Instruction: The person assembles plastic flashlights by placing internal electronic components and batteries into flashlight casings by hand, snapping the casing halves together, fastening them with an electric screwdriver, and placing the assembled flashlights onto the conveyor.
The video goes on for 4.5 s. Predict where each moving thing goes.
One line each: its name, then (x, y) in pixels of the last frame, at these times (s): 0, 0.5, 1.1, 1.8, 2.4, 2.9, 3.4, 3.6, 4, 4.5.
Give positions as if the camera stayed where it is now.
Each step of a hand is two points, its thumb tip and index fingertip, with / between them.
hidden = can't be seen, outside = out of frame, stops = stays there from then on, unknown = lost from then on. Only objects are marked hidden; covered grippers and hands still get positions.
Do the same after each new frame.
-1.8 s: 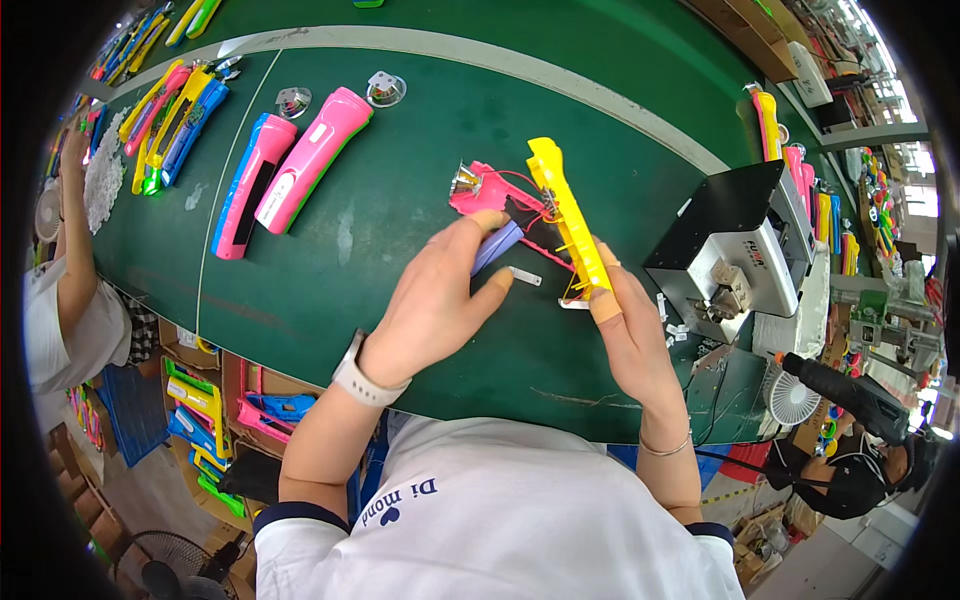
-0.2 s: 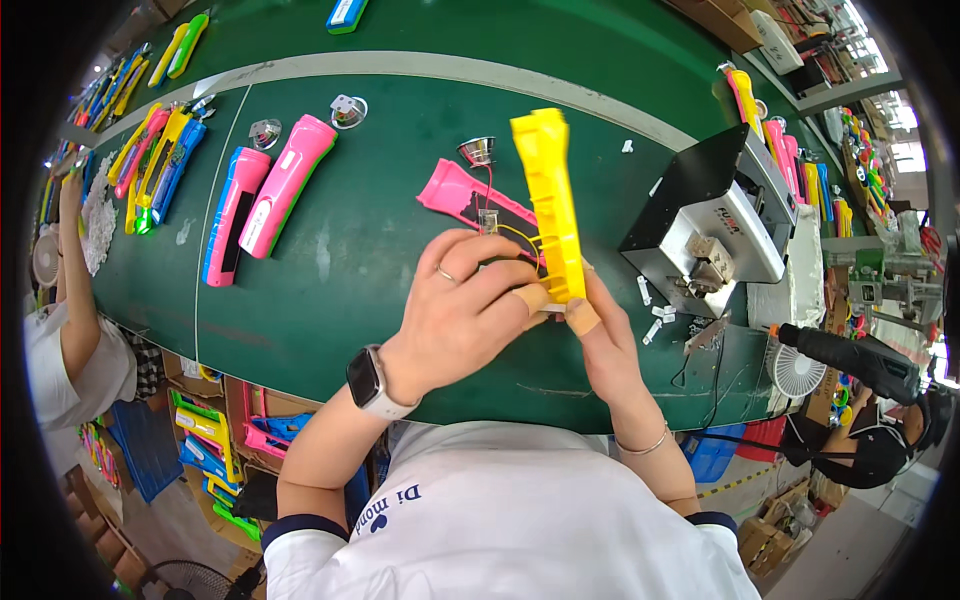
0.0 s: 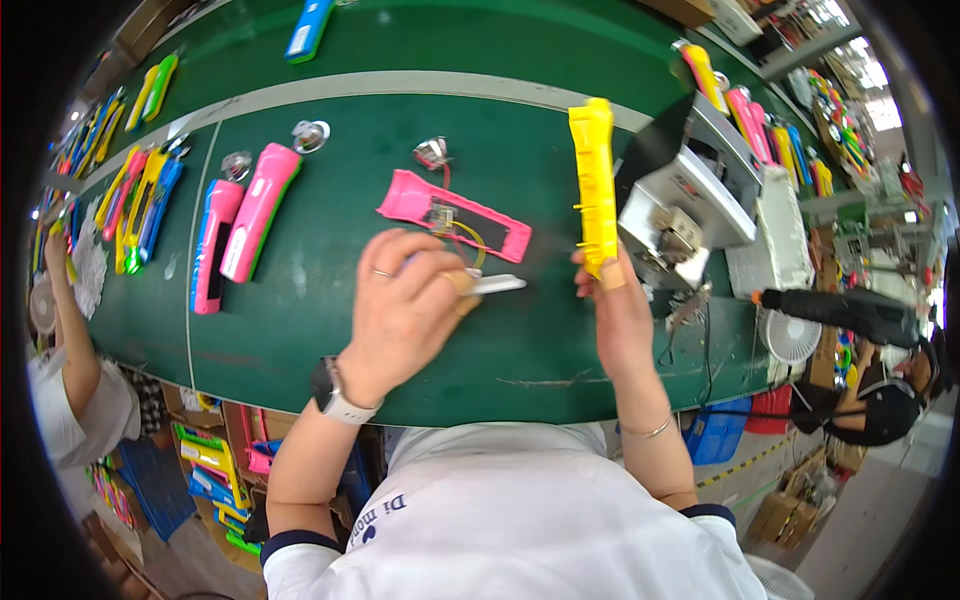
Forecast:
yellow flashlight casing half: (595, 186) (605, 471) hidden hidden hidden hidden hidden hidden hidden hidden
blue flashlight casing half: hidden hidden hidden (318, 547) (342, 380) (430, 252) (475, 230) (486, 228) (470, 226) (427, 240)
blue and green flashlight: (310, 27) (310, 27) (310, 27) (310, 27) (310, 27) (310, 27) (335, 17) (345, 30) (297, 209) (294, 213)
white LED panel: (494, 285) (470, 309) stops
left hand: (464, 299)/(465, 283) (383, 329)/(392, 300) (187, 463)/(172, 451) (328, 561)/(316, 565) (286, 409)/(268, 374) (362, 213)/(374, 191) (340, 53)/(347, 31) (325, 79)/(347, 53) (294, 291)/(303, 249) (436, 269)/(441, 218)
right hand: (600, 262)/(587, 232) (633, 490)/(609, 491) (489, 392)/(482, 393) (520, 409)/(523, 406) (615, 414)/(595, 394) (498, 331)/(477, 287) (524, 308)/(513, 268) (529, 314)/(529, 269) (525, 308)/(515, 271) (486, 326)/(475, 283)

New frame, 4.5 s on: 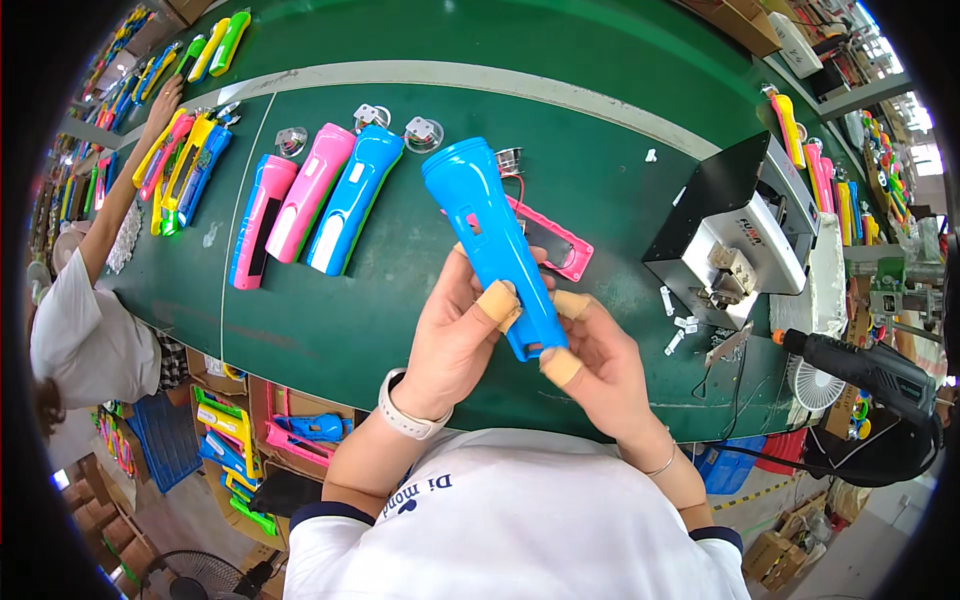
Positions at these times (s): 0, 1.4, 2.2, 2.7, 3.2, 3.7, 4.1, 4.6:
blue flashlight casing half: (492, 247) (488, 247) (435, 267) (406, 272) (449, 291) (458, 280) (488, 279) (455, 247)
white LED panel: (525, 323) (525, 323) (525, 323) (515, 326) (504, 329) (512, 336) (530, 338) (494, 318)
left hand: (507, 285)/(511, 228) (414, 239)/(492, 214) (372, 255)/(442, 218) (358, 255)/(423, 230) (408, 229)/(442, 219) (394, 206)/(450, 201) (424, 206)/(483, 202) (392, 190)/(425, 189)
right hand: (544, 346)/(537, 299) (591, 307)/(530, 294) (538, 357)/(534, 299) (532, 344)/(511, 310) (526, 332)/(520, 305) (526, 337)/(523, 313) (546, 336)/(546, 311) (520, 324)/(564, 248)

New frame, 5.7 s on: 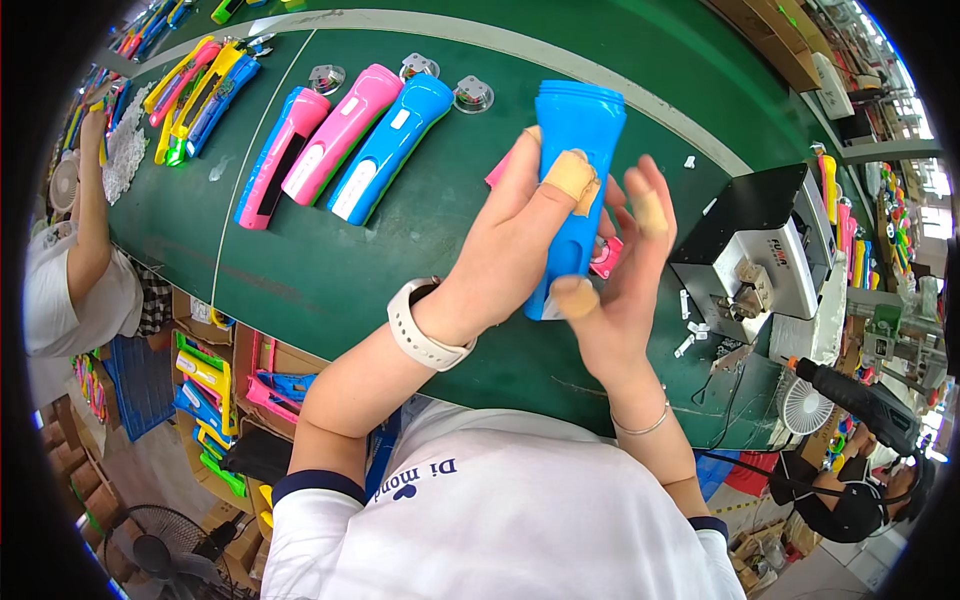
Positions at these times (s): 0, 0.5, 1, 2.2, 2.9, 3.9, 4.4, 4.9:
blue flashlight casing half: (573, 198) (554, 202) (438, 223) (436, 232) (424, 254) (475, 252) (492, 256) (482, 268)
pink casing half with black panel: (597, 247) (597, 247) (597, 247) (525, 228) (533, 173) (510, 222) (554, 198) (546, 228)
white LED panel: (555, 304) (548, 290) (441, 292) hidden hidden hidden hidden hidden
green circuit board with wires: (560, 210) (560, 210) (560, 210) (491, 212) (467, 203) (518, 231) (545, 246) (522, 253)
silver reflector: (556, 141) (556, 141) (556, 141) (556, 141) (414, 117) (456, 156) (539, 293) (551, 318)
left hand: (578, 168)/(588, 147) (538, 158)/(570, 154) (439, 173)/(444, 138) (450, 265)/(445, 201) (451, 277)/(430, 221) (488, 288)/(475, 220) (492, 297)/(496, 211) (489, 297)/(485, 233)
right hand: (535, 271)/(638, 168) (537, 254)/(568, 176) (544, 306)/(513, 298) (551, 261)/(570, 229) (549, 236)/(552, 186) (510, 241)/(505, 203) (560, 212)/(564, 182) (537, 210)/(543, 178)

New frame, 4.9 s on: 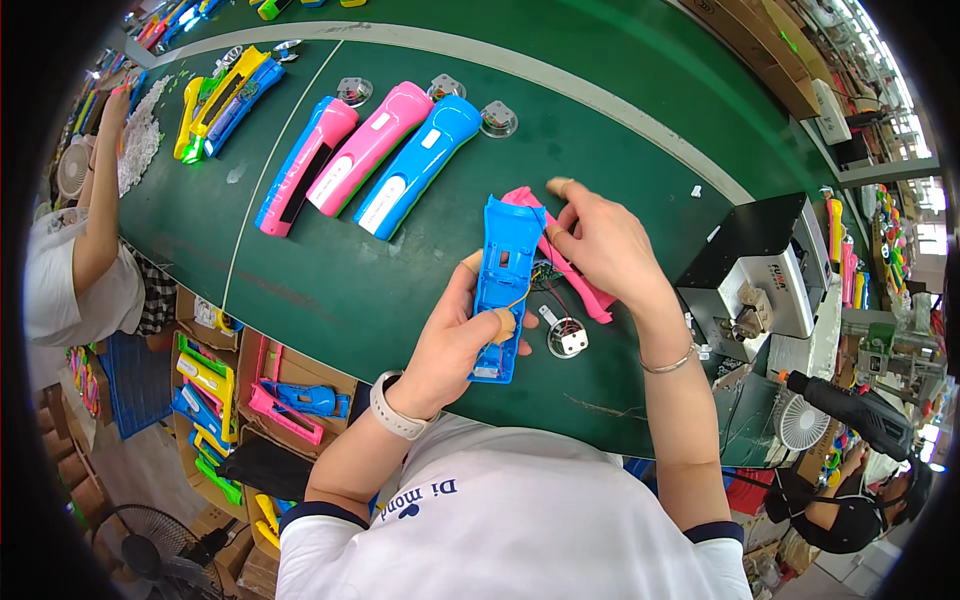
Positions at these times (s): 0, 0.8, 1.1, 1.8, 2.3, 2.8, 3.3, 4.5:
blue flashlight casing half: (502, 288) (519, 282) (523, 274) (529, 269) (533, 275) (531, 280) (532, 293) (542, 306)
pink casing half with black panel: (558, 252) (440, 245) (436, 256) (441, 287) (440, 290) (436, 279) (437, 281) (449, 275)
green circuit board with wires: (542, 274) (530, 252) (535, 255) (542, 254) (545, 262) (535, 264) (533, 270) (551, 278)
silver reflector: (567, 337) (571, 302) hidden hidden hidden hidden (572, 334) (572, 334)
left hand: (510, 315)/(505, 255) (520, 304)/(529, 252) (517, 310)/(518, 230) (516, 297)/(523, 222) (526, 284)/(535, 231) (516, 294)/(530, 249) (511, 300)/(532, 262) (536, 297)/(555, 273)
right hand: (554, 234)/(559, 203) (561, 251)/(560, 226) (549, 270)/(553, 245) (553, 261)/(567, 242) (559, 262)/(568, 246) (552, 269)/(557, 246) (537, 281)/(545, 259) (557, 290)/(565, 266)

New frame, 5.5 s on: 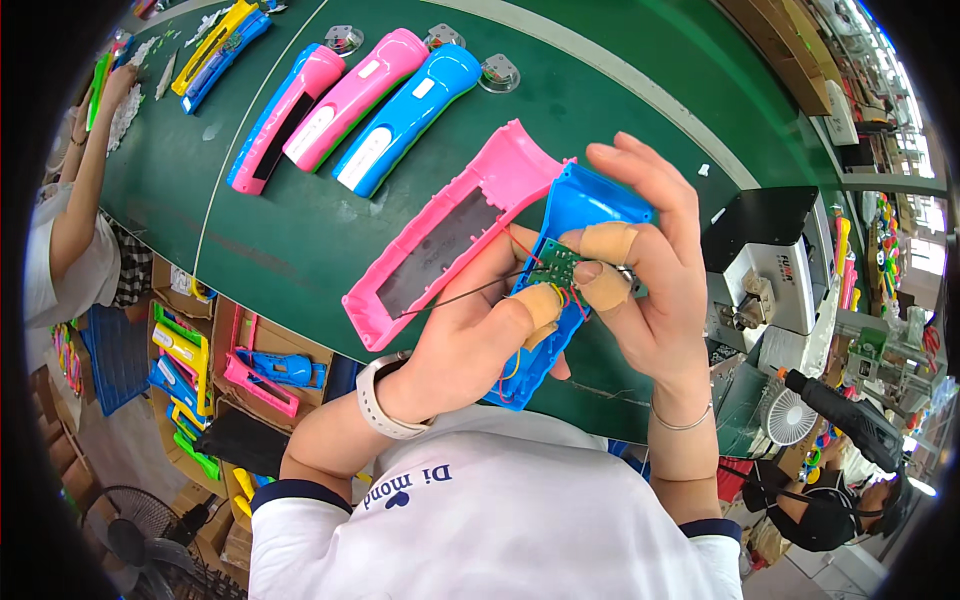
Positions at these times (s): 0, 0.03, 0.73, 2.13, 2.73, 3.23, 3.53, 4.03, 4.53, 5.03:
blue flashlight casing half: (558, 288) (556, 289) (532, 270) (520, 283) (543, 273) (543, 275) (543, 285) (535, 291) (543, 294) (542, 298)
green circuit board with wires: (557, 265) (557, 266) (544, 242) hidden (556, 239) (555, 237) (561, 244) hidden hidden hidden
silver reflector: hidden hidden hidden (555, 169) (578, 167) (575, 167) (582, 183) (575, 182) hidden hidden
left hand: (540, 286)/(562, 248) (538, 286)/(560, 247) (511, 265)/(543, 222) (520, 323)/(543, 231) (524, 307)/(551, 228) (530, 297)/(553, 225) (536, 309)/(560, 246) (535, 321)/(554, 253) (546, 315)/(564, 253) (543, 316)/(568, 262)
right hand: (569, 268)/(581, 241) (568, 270)/(580, 244) (598, 282)/(610, 258) (542, 297)/(560, 281) (565, 380)/(550, 381) (557, 350)/(546, 341) (577, 300)/(566, 267) (561, 315)/(564, 290) (570, 309)/(573, 280) (573, 304)/(571, 274)

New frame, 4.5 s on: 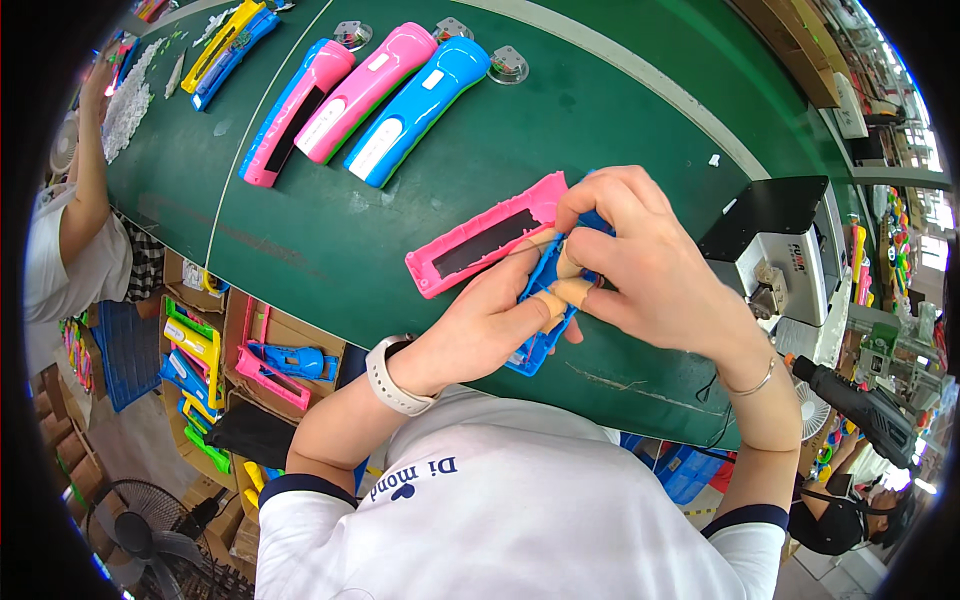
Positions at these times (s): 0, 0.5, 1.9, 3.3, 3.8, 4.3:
blue flashlight casing half: (555, 282) (555, 285) (544, 248) (544, 222) (531, 230) (532, 227)
purple battery: hidden hidden (573, 280) (543, 257) (532, 256) (531, 259)
green circuit board with wires: hidden hidden (556, 212) (548, 183) (533, 191) (534, 193)
silver reflector: hidden hidden (578, 142) (552, 117) (534, 111) (540, 102)
left hand: (558, 302)/(576, 241) (556, 303)/(580, 250) (535, 270)/(556, 224) (543, 248)/(555, 198) (531, 256)/(536, 209) (538, 268)/(552, 202)
right hand: (582, 296)/(585, 267) (585, 291)/(583, 260) (553, 308)/(574, 250) (537, 315)/(621, 214) (510, 316)/(569, 224) (510, 324)/(573, 227)

